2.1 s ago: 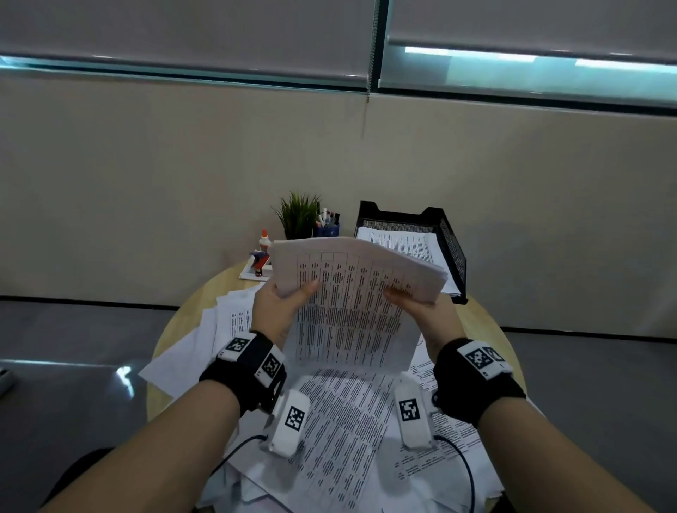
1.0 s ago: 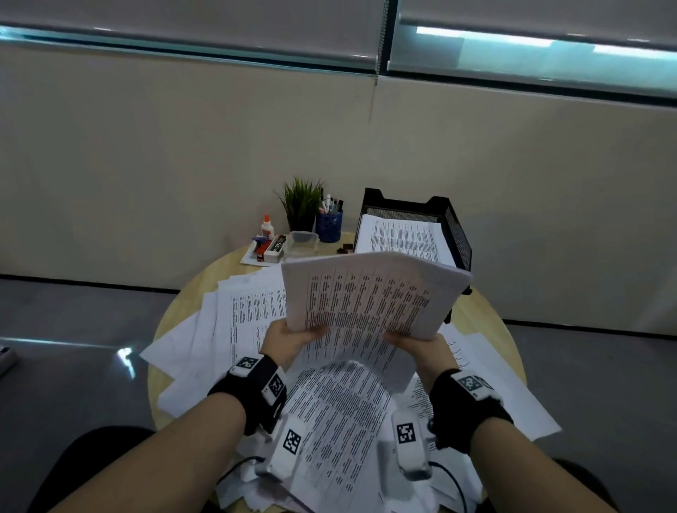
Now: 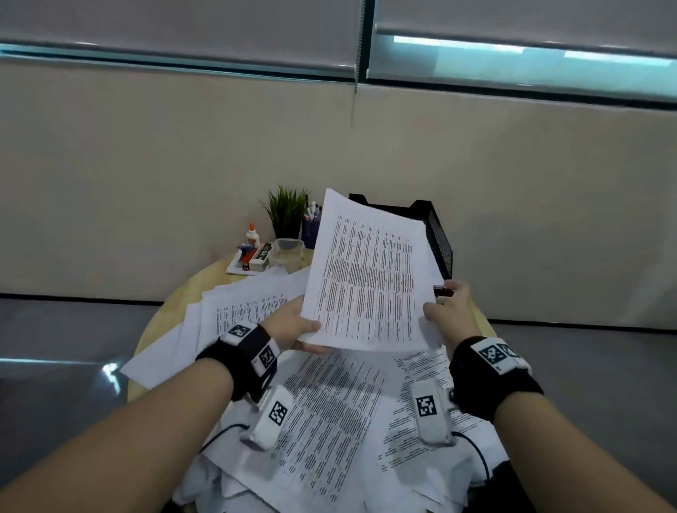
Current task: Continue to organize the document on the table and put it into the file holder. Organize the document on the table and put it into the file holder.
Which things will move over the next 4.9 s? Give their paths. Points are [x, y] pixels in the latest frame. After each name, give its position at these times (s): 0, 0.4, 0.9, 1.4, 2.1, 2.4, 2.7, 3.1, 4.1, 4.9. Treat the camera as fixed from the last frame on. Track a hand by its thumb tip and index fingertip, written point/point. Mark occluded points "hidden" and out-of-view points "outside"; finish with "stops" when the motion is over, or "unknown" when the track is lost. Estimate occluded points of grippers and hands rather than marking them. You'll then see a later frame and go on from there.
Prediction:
stack of printed papers: [370, 275] [385, 235] [388, 249] stops
gathered bundle of printed papers: [323, 423] [323, 423] [323, 423] [323, 423] [324, 413] [316, 410] [309, 409] [302, 400] [265, 373] [281, 375]
printed sheets with table: [415, 413] [415, 413] [415, 413] [415, 413] [423, 396] [420, 395] [417, 393] [414, 391] [455, 373] [533, 262]
left hand: [321, 326]/[329, 301] [346, 263]/[344, 249] [349, 264]/[346, 269] [328, 325]/[319, 303] [300, 418]/[256, 386] [292, 417]/[248, 380] [269, 411]/[254, 402] [257, 400]/[250, 390] [215, 400]/[208, 388] [235, 400]/[230, 383]
right hand: [427, 307]/[438, 284] [447, 276]/[431, 249] [436, 273]/[433, 279] [431, 313]/[437, 299] [416, 431]/[466, 409] [447, 416]/[497, 410] [456, 408]/[499, 411] [448, 407]/[489, 409] [492, 391]/[491, 382] [587, 289]/[601, 300]

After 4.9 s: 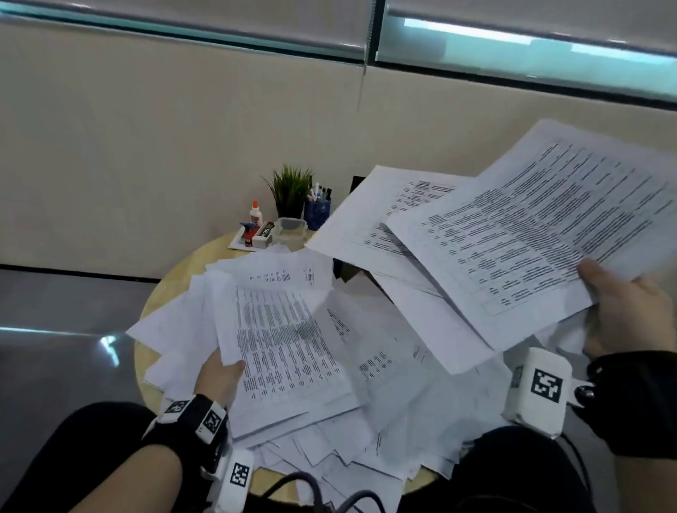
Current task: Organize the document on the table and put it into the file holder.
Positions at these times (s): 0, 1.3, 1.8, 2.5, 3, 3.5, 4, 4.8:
gathered bundle of printed papers: [284, 344] [273, 336] [278, 329] [280, 335] [268, 330] [305, 334] [310, 345] [232, 293]
printed sheets with table: [534, 231] [392, 351] [391, 350] [378, 362] [362, 359] [409, 361] [438, 357] [456, 358]
left hand: [239, 362]/[234, 348] [292, 366]/[282, 364] [289, 352]/[285, 350] [292, 374]/[288, 357] [275, 350]/[271, 339] [319, 348]/[305, 343] [286, 342]/[285, 331] [172, 308]/[165, 302]
right hand: [584, 255]/[597, 263] [445, 365]/[435, 361] [460, 354]/[448, 354] [452, 374]/[455, 361] [441, 348]/[443, 344] [325, 363]/[351, 351] [379, 372]/[385, 361] [396, 365]/[394, 366]

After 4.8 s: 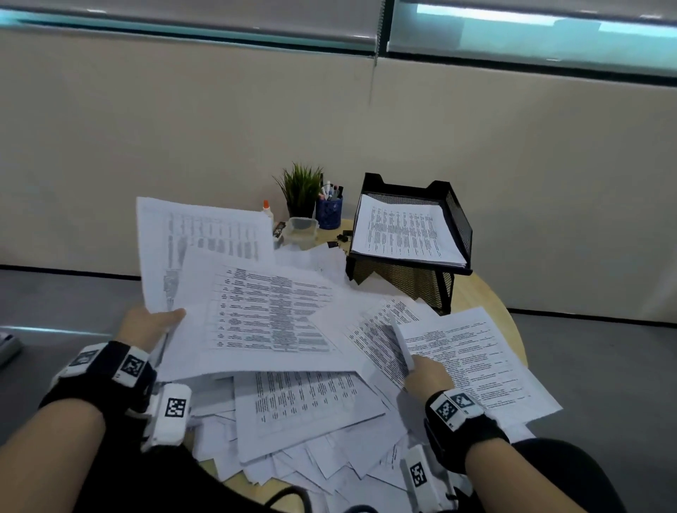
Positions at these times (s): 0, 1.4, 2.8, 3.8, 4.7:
gathered bundle of printed papers: [243, 296] [339, 336] [297, 343] [321, 315] [325, 351]
printed sheets with table: [476, 365] [438, 316] [422, 341] stops
left hand: [183, 314]/[176, 308] [282, 343]/[287, 337] [273, 351]/[267, 344] [258, 325]/[263, 323] [279, 365]/[277, 349]
right hand: [412, 372]/[410, 372] [415, 322]/[411, 336] [322, 394]/[289, 384] [375, 348]/[367, 328] [370, 368]/[366, 362]

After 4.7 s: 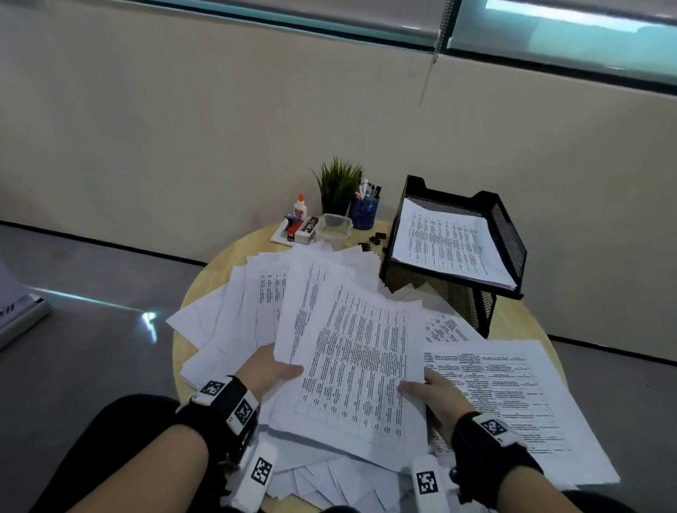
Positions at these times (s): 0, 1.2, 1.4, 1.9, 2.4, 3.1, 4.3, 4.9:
gathered bundle of printed papers: [354, 362] [438, 361] [429, 368] [374, 374] [341, 328] [392, 295] [445, 347] [437, 348]
loose printed sheets: [270, 291] [270, 291] [270, 291] [270, 291] [274, 297] [278, 304] [300, 314] [315, 311]
left hand: [307, 371]/[305, 353] [298, 378]/[254, 348] [278, 360]/[267, 355] [290, 345]/[294, 336] [285, 331]/[286, 311] [269, 325]/[243, 336] [260, 332]/[262, 326] [271, 338]/[261, 333]
right hand: [401, 387]/[397, 379] [472, 386]/[469, 374] [463, 398]/[459, 389] [416, 395]/[412, 384] [368, 346]/[377, 332] [414, 324]/[414, 313] [464, 384]/[467, 377] [450, 368]/[455, 383]

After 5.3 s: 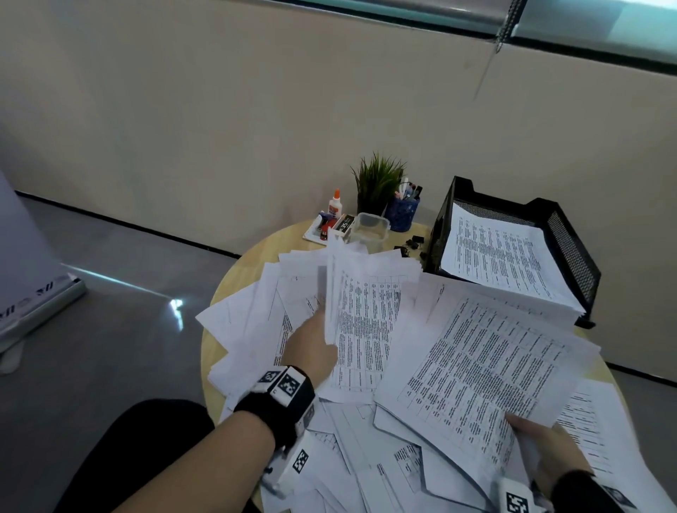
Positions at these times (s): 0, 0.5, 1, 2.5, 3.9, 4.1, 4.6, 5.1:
gathered bundle of printed papers: [484, 372] [485, 374] [483, 373] [420, 378] [500, 375] [501, 376] [500, 374] [506, 375]
loose printed sheets: [365, 323] [383, 296] [324, 280] [340, 283] hidden hidden hidden hidden
printed paper sheet: hidden [333, 303] [333, 303] hidden [361, 324] [360, 323] [351, 322] [322, 335]
left hand: [327, 342]/[329, 303] [353, 345]/[366, 318] [276, 298]/[287, 285] [322, 344]/[331, 346] [360, 360]/[340, 363] [365, 377]/[311, 355] [327, 353]/[319, 354] [291, 358]/[246, 337]
right hand: [503, 408]/[504, 407] [507, 409]/[508, 407] [506, 412]/[502, 402] [466, 431]/[453, 395] [511, 453]/[500, 453] [505, 452]/[503, 452] [511, 448]/[496, 450] [513, 453]/[495, 450]

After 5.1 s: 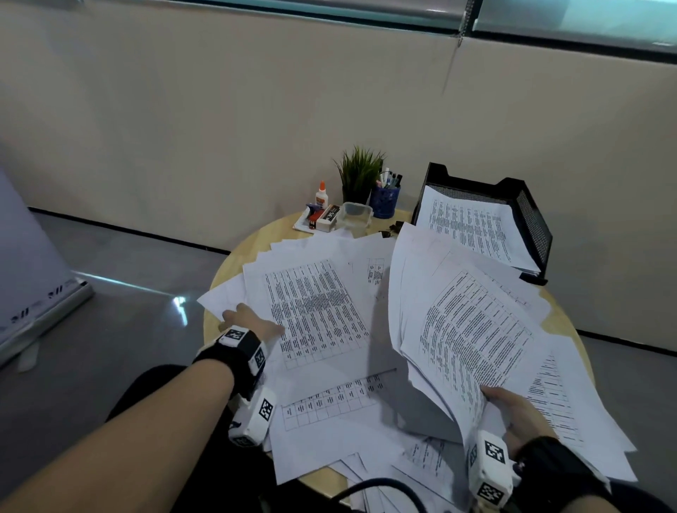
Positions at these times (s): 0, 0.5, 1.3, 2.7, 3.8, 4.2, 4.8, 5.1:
gathered bundle of printed papers: [471, 328] [474, 328] [473, 331] [437, 248] [416, 280] [415, 270] [427, 270] [427, 274]
printed paper sheet: [312, 310] [313, 306] [320, 278] hidden hidden hidden hidden hidden
left hand: [283, 329]/[243, 313] [342, 401]/[332, 332] [300, 296]/[295, 281] [361, 255]/[368, 238] [372, 242]/[369, 232] [372, 237]/[367, 232] [384, 251]/[379, 243] [378, 274]/[378, 269]
right hand: [477, 392]/[463, 392] [474, 391]/[463, 391] [477, 393]/[467, 393] [471, 287]/[468, 265] [447, 285]/[458, 272] [454, 258]/[461, 249] [453, 274]/[462, 261] [442, 297]/[450, 284]

